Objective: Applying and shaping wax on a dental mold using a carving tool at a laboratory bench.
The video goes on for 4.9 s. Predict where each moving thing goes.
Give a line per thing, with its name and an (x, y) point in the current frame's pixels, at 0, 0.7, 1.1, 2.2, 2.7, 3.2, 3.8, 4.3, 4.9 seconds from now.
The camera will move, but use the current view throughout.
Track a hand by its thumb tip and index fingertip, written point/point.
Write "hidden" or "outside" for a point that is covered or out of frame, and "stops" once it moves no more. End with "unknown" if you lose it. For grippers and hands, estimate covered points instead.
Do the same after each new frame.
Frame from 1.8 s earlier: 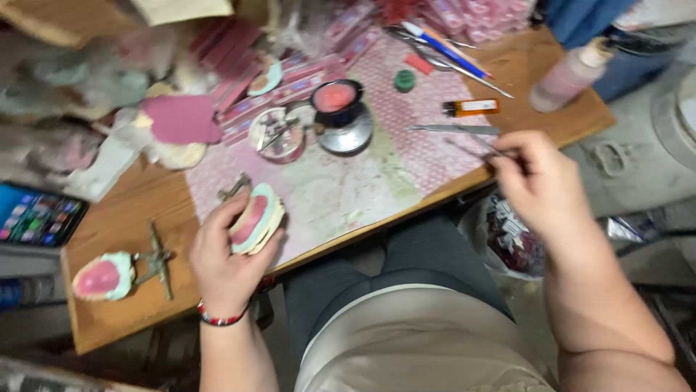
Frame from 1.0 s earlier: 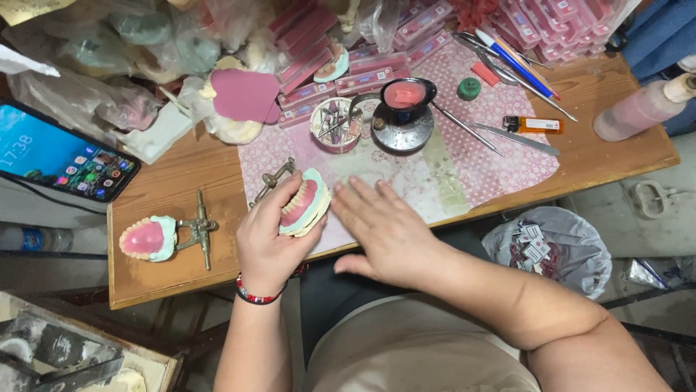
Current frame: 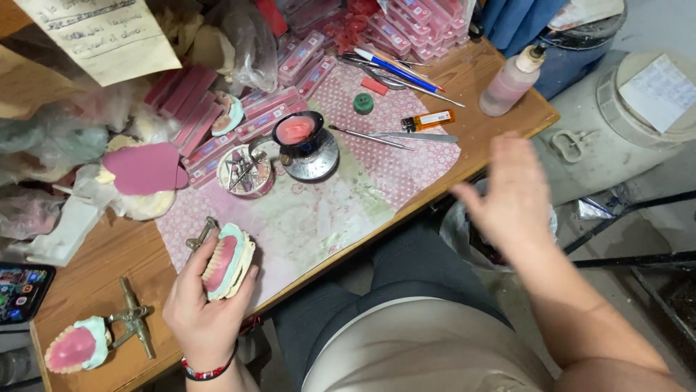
lower denture mold on metal articulator: (227, 262) (243, 259) stops
metal wax carving tool: (370, 137) (370, 137) (368, 143) (354, 145) (375, 169) (384, 151) (349, 156) (360, 155) (352, 156)
round metal alcohol burner: (311, 159) (311, 159) (311, 159) (311, 159) (306, 170) (318, 174) (320, 176) (331, 180) (324, 181)
left hand: (250, 268)/(211, 240) (268, 264)/(233, 238) (266, 260)/(239, 231) (263, 269)/(234, 237) stops
right hand: (451, 185)/(498, 136) (423, 164)/(426, 156) (388, 156)/(384, 147) (349, 97)/(341, 135) (378, 119)/(364, 159) (396, 114)/(376, 147) (315, 205)/(342, 160) (330, 212)/(351, 163) (327, 212)/(342, 160)

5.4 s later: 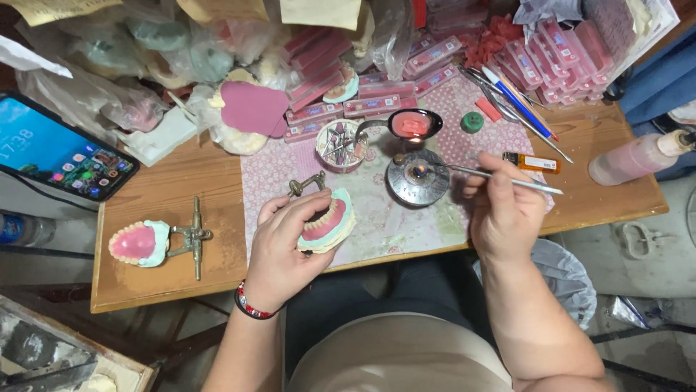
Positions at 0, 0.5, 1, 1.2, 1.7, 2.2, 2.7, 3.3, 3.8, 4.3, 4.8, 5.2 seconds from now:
lower denture mold on metal articulator: (326, 221) (328, 220) (327, 219) (327, 217) (322, 218) (349, 222) (349, 219) (349, 217) (351, 217) (351, 217) (348, 220) (344, 224)
metal wax carving tool: (495, 177) (487, 173) (486, 171) (483, 170) (477, 168) (483, 164) (503, 128) (497, 128) (475, 158) (476, 159) (435, 207) (432, 211)
left hand: (336, 241)/(330, 200) (341, 237)/(330, 198) (342, 237)/(329, 197) (343, 237)/(330, 196) (333, 234)/(327, 200) (355, 240)/(355, 199) (356, 234)/(352, 194) (356, 231)/(353, 194) (356, 235)/(356, 197) (356, 235)/(356, 197) (354, 235)/(356, 198) (354, 239)/(351, 202)
right hand: (498, 174)/(484, 158) (494, 165)/(472, 162) (481, 166)/(461, 161) (487, 165)/(463, 160) (486, 161)/(464, 160) (502, 158)/(475, 154) (528, 116)/(501, 120) (518, 114)/(493, 120) (498, 146)/(476, 150) (501, 148)/(480, 151) (456, 195)/(433, 200) (442, 205)/(425, 205)

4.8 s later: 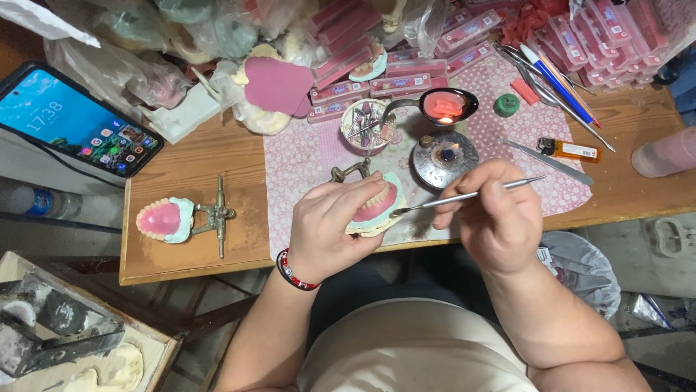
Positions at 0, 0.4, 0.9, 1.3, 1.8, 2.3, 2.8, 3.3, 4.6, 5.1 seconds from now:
metal wax carving tool: (468, 196) (467, 200) (486, 195) (541, 120) (532, 122) (518, 135) (512, 144) (449, 205) (512, 167) (520, 127)
left hand: (380, 222)/(385, 184) (380, 225)/(379, 187) (382, 229)/(380, 189) (382, 223)/(369, 181) (381, 221)/(370, 176) (378, 223)/(368, 178) (383, 231)/(371, 183) (381, 237)/(367, 188) stops
right hand: (493, 183)/(466, 188) (478, 194)/(458, 193) (501, 188)/(478, 189) (569, 109)/(536, 111) (545, 109)/(519, 112) (546, 127)/(515, 127) (539, 135)/(512, 137) (465, 196)/(437, 202) (541, 162)/(509, 160) (537, 115)/(507, 116)

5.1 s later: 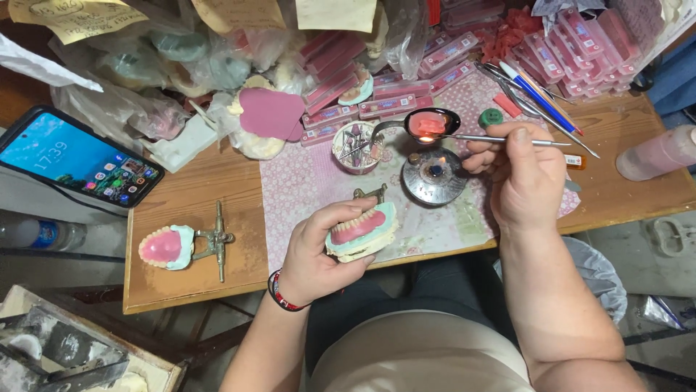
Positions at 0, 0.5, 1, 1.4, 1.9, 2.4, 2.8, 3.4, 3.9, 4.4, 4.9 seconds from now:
lower denture mold on metal articulator: (361, 231) (360, 233) (361, 233) (358, 237) (359, 238) (359, 239) (360, 239) (365, 236) (364, 240) (362, 243) (361, 248)
metal wax carving tool: (502, 140) (501, 149) (500, 161) (448, 218) (454, 219) (460, 209) (498, 172) (496, 141) (500, 162) (491, 185) (457, 217)
left hand: (374, 253)/(359, 212) (375, 257)/(358, 216) (375, 258)/(356, 217) (375, 261)/(355, 220) (375, 264)/(354, 225) (375, 262)/(356, 226) (374, 265)/(357, 224) (379, 254)/(370, 221) (375, 259)/(363, 225) (370, 266)/(355, 227) (371, 269)/(358, 230)
right hand: (516, 129)/(490, 130) (533, 142)/(503, 141) (523, 152)/(497, 154) (468, 208)/(439, 215) (466, 213)/(441, 215) (466, 202)/(447, 204) (509, 165)/(488, 166) (516, 132)/(490, 131) (524, 152)/(496, 154) (514, 173)/(482, 179) (463, 211)/(443, 215)

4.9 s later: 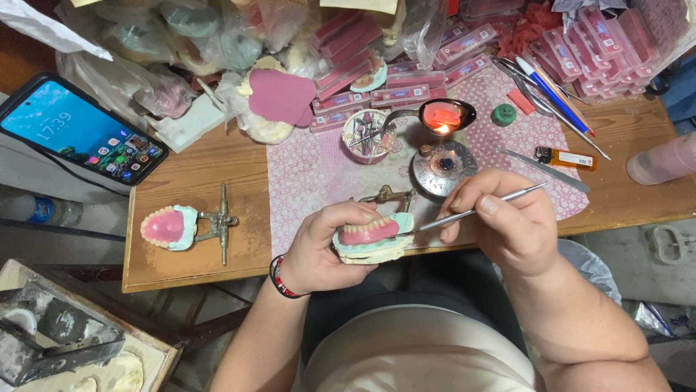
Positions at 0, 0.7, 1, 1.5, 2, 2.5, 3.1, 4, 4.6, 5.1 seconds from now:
lower denture mold on metal articulator: (372, 237) (374, 239) (375, 240) (380, 228) (389, 235) (385, 238) (383, 239) (379, 232) (376, 234) (372, 234)
metal wax carving tool: (473, 211) (483, 203) (494, 200) (531, 137) (525, 140) (481, 226) (483, 244) (522, 141) (500, 207) (477, 236)
left hand: (380, 260)/(370, 219) (381, 264)/(370, 225) (381, 261)/(369, 227) (384, 257)/(374, 223) (393, 264)/(395, 241) (395, 263)/(398, 252) (395, 262)/(398, 252) (394, 228)/(399, 252) (392, 235)/(387, 261) (392, 234)/(393, 250)
right hand: (480, 205)/(458, 208) (485, 199)/(470, 192) (496, 199)/(480, 189) (551, 124)/(520, 126) (550, 133)/(518, 129) (506, 225)/(473, 222) (498, 253)/(474, 242) (531, 131)/(509, 132) (519, 203)/(491, 205) (490, 238)/(465, 235)

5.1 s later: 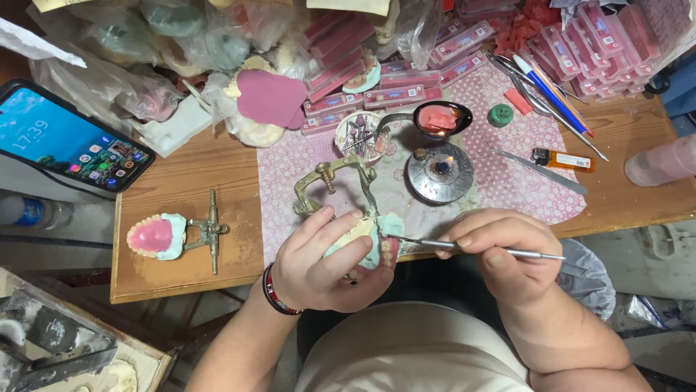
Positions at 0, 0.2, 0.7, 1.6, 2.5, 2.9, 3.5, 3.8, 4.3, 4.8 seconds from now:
lower denture mold on metal articulator: (365, 245) (363, 243) (360, 241) (361, 229) (363, 229) (367, 237) (366, 237) (366, 237) (368, 231) (369, 218)
metal wax carving tool: (474, 248) (476, 254) (473, 268) (529, 197) (516, 146) (471, 229) (474, 234) (466, 237) (522, 143) (516, 142)
left hand: (386, 244)/(388, 262) (393, 269)/(388, 253) (381, 261)/(390, 266) (363, 226)/(364, 236) (362, 240)/(364, 214) (374, 247)/(381, 218) (376, 252)/(378, 217) (373, 254)/(379, 217) (382, 249)/(375, 211) (384, 235)/(377, 197)
right hand: (488, 251)/(462, 246) (488, 266)/(461, 255) (483, 290)/(456, 267) (549, 198)/(519, 185) (526, 137)/(506, 137) (491, 222)/(467, 224) (484, 229)/(467, 226) (478, 234)/(463, 232) (540, 131)/(513, 133) (536, 133)/(512, 133)

